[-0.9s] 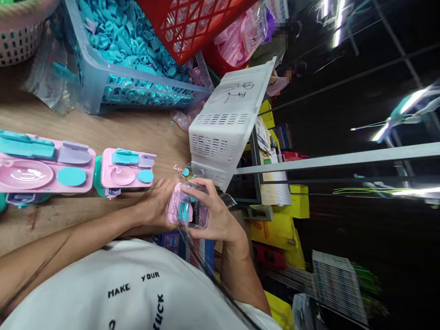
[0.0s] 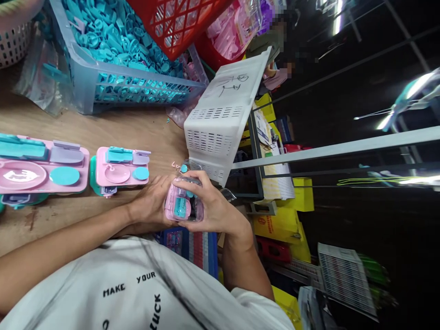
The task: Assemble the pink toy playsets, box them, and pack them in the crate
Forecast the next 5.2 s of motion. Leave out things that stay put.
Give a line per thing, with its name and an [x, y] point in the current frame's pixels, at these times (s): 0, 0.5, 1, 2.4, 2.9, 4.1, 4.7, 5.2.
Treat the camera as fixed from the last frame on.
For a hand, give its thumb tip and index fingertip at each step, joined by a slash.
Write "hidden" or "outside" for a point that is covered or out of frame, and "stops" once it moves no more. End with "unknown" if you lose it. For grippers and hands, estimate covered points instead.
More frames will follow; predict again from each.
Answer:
pink and teal toy playset: [176, 202] [177, 200] [168, 179] [157, 145] stops
clear plastic cover: [190, 202] [193, 202] [183, 179] [174, 136] stops
pink and teal toy playset: [120, 171] [120, 171] [120, 171] [142, 191] [152, 214] [161, 213] stops
clear plastic cover: hidden hidden hidden [165, 195] [187, 204] [176, 215] [174, 215] [169, 213]
left hand: [183, 218]/[184, 187] [181, 221]/[184, 183] [178, 204]/[164, 157] [156, 184]/[148, 157] [145, 249]/[156, 170] [159, 234]/[163, 174] [158, 233]/[159, 178] [162, 234]/[165, 185]
right hand: [180, 221]/[172, 184] [178, 222]/[180, 184] [170, 205]/[190, 180] [167, 216]/[173, 193] [176, 218]/[192, 182] [164, 242]/[167, 203] [167, 236]/[157, 204] [167, 236]/[144, 204]

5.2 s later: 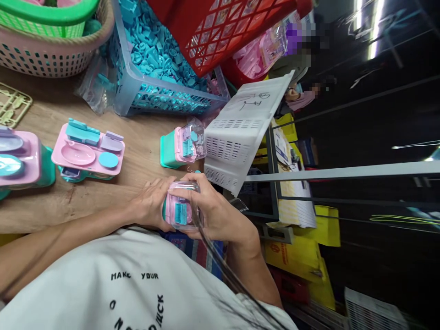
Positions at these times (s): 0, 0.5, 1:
right hand: [181, 226]/[167, 192] [184, 229]/[176, 191] [179, 226]/[178, 194]

